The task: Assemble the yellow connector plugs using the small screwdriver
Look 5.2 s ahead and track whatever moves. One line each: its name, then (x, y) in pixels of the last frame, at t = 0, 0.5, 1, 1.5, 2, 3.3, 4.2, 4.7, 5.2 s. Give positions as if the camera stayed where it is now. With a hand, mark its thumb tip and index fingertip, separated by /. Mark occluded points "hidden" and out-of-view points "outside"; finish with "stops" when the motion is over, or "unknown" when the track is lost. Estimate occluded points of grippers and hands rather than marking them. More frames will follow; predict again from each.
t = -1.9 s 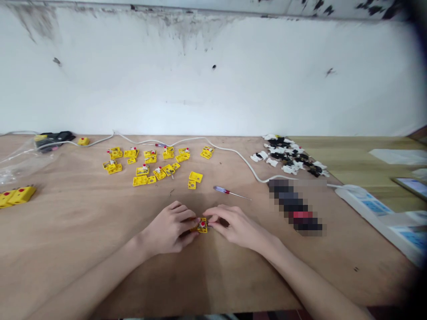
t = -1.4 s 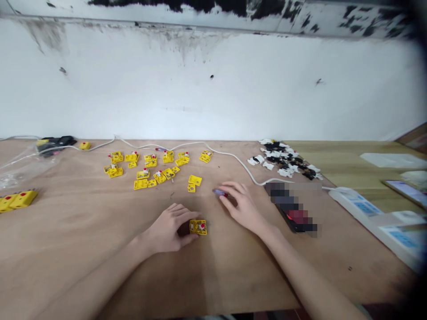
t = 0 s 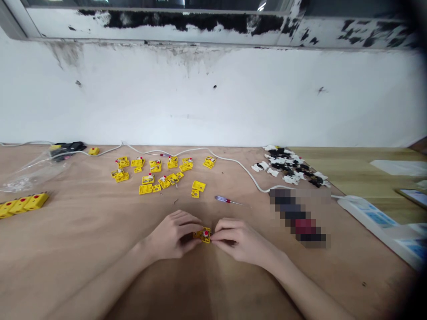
yellow connector plug body with red button: (203, 235) (203, 234) (193, 229) stops
small screwdriver with purple and red handle: (229, 201) (229, 201) (229, 201) (229, 201) (229, 201) (229, 201) (223, 194) (217, 196) (217, 196)
small square yellow inner cover: (195, 194) (195, 194) (195, 194) (195, 193) (200, 205) (193, 227) stops
left hand: (200, 241)/(208, 234) (202, 241)/(208, 234) (202, 245)/(199, 214) (173, 205)/(176, 202) (177, 210)/(182, 208) (188, 237)/(189, 223) (174, 204)/(175, 202) (171, 202)/(172, 201) (177, 203)/(177, 204)
right hand: (215, 240)/(209, 245) (215, 243)/(208, 247) (213, 231)/(207, 217) (203, 206)/(196, 199) (203, 210)/(197, 201) (198, 233)/(186, 217) (219, 195)/(215, 187) (218, 201)/(215, 193) (224, 193)/(227, 182)

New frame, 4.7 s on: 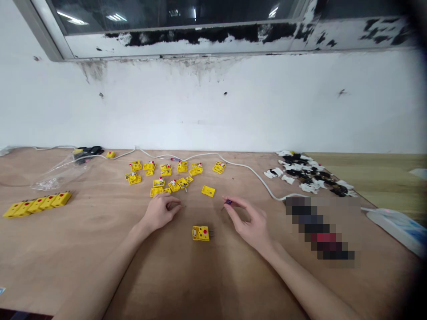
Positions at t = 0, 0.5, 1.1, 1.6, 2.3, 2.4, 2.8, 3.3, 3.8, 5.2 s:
small screwdriver with purple and red handle: (228, 202) (228, 202) (222, 207) (215, 219) (210, 221) (210, 222) (210, 222) (209, 223) (213, 219) (208, 212)
left hand: (181, 206)/(182, 205) (187, 207)/(187, 208) (197, 224)/(199, 208) (197, 224)/(203, 210) (198, 225)/(204, 209) (197, 224)/(204, 209) (197, 225)/(205, 210) (198, 225)/(205, 211) (202, 231)/(204, 209) (207, 242)/(210, 231)
right hand: (228, 207)/(226, 199) (235, 199)/(238, 188) (230, 204)/(235, 197) (221, 221)/(224, 211) (217, 226)/(216, 217) (217, 226)/(216, 218) (217, 226)/(217, 217) (216, 227)/(213, 220) (218, 222)/(219, 214) (212, 211)/(204, 202)

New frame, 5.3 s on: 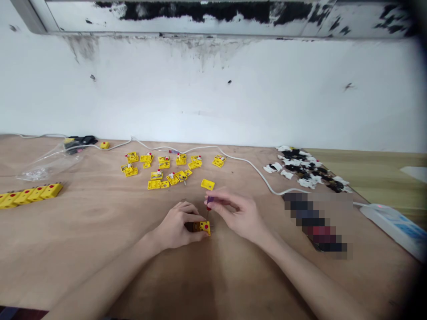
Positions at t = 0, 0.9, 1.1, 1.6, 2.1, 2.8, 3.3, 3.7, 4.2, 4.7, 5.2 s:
small screwdriver with purple and red handle: (209, 205) (208, 205) (207, 202) (211, 206) (211, 205) (211, 205) (212, 202) (214, 204) (214, 202) (221, 187) (225, 178)
left hand: (206, 236)/(209, 225) (206, 235)/(211, 224) (206, 235)/(211, 223) (207, 235)/(211, 223) (207, 235)/(211, 223) (208, 236)/(211, 224) (206, 235)/(210, 223) (206, 234)/(210, 223) (202, 227)/(201, 212) (168, 189)/(167, 189) (168, 194)/(171, 194)
right hand: (211, 203)/(205, 195) (205, 205)/(196, 199) (206, 206)/(195, 196) (211, 207)/(198, 202) (210, 206)/(206, 208) (211, 202)/(202, 206) (206, 206)/(203, 199) (216, 206)/(211, 209) (208, 206)/(213, 209) (218, 189)/(220, 192) (226, 177)/(223, 176)

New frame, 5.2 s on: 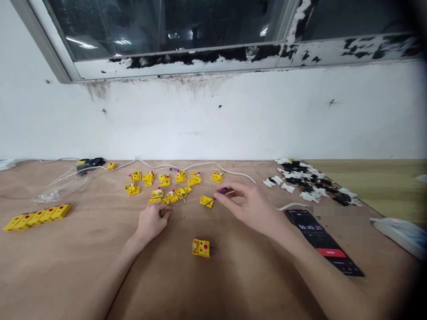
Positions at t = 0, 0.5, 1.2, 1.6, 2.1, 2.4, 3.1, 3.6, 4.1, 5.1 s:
small screwdriver with purple and red handle: (217, 196) (211, 198) (206, 205) (206, 206) (207, 205) (206, 204) (206, 202) (206, 201) (206, 202) (208, 223)
left hand: (168, 212)/(171, 212) (185, 219)/(183, 211) (185, 226)/(186, 225) (184, 226)/(185, 225) (184, 226)/(184, 225) (182, 221)/(180, 221) (182, 220)/(176, 217) (183, 220)/(177, 218) (183, 220)/(177, 219) (202, 257)/(207, 241)
right hand: (217, 195)/(215, 194) (214, 194)/(213, 185) (209, 201)/(208, 191) (210, 203)/(207, 191) (208, 198)/(212, 192) (209, 201)/(211, 193) (212, 200)/(212, 190) (211, 199)/(213, 189) (211, 199)/(212, 189) (207, 226)/(200, 219)

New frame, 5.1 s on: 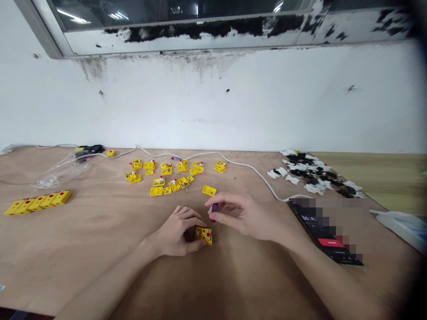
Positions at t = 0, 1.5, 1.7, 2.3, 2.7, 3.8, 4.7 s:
small screwdriver with purple and red handle: (213, 212) (210, 220) (210, 219) (210, 215) (211, 218) (213, 220) (215, 224)
right hand: (212, 216)/(205, 208) (209, 221)/(196, 214) (209, 223)/(197, 217) (208, 221)/(197, 210) (209, 222)/(198, 218) (208, 226)/(195, 218) (218, 221)/(200, 223)

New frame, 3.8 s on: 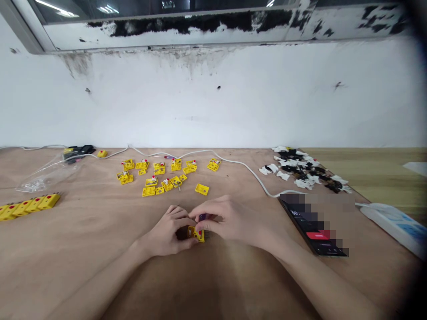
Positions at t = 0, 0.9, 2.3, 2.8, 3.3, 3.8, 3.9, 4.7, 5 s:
yellow connector plug body with red button: (196, 234) (196, 234) (197, 234) (198, 234) (194, 228) (192, 224) stops
small screwdriver with purple and red handle: (202, 219) (204, 222) (208, 218) (218, 198) (215, 193) (226, 185) (222, 189) (212, 202) (208, 211)
small square yellow inner cover: (199, 234) (199, 233) (200, 233) (201, 233) (197, 227) (194, 223) (195, 223) (195, 223) hidden
rectangular yellow outer cover: (202, 189) (202, 189) (202, 189) (202, 189) (201, 189) (209, 186) (206, 191) (195, 211) (192, 221)
left hand: (196, 242)/(198, 232) (196, 241)/(199, 231) (195, 240)/(197, 232) (200, 243)/(202, 231) (194, 236)/(195, 225) (191, 232)/(192, 222) (191, 232)/(192, 222) (188, 237)/(186, 216) (188, 233)/(189, 218)
right hand: (197, 225)/(184, 218) (207, 220)/(189, 223) (189, 219)/(214, 229) (208, 181)/(205, 195) (205, 195)/(206, 190) (216, 190)/(209, 180) (214, 193)/(205, 186) (199, 216)/(192, 202) (196, 230)/(187, 216)

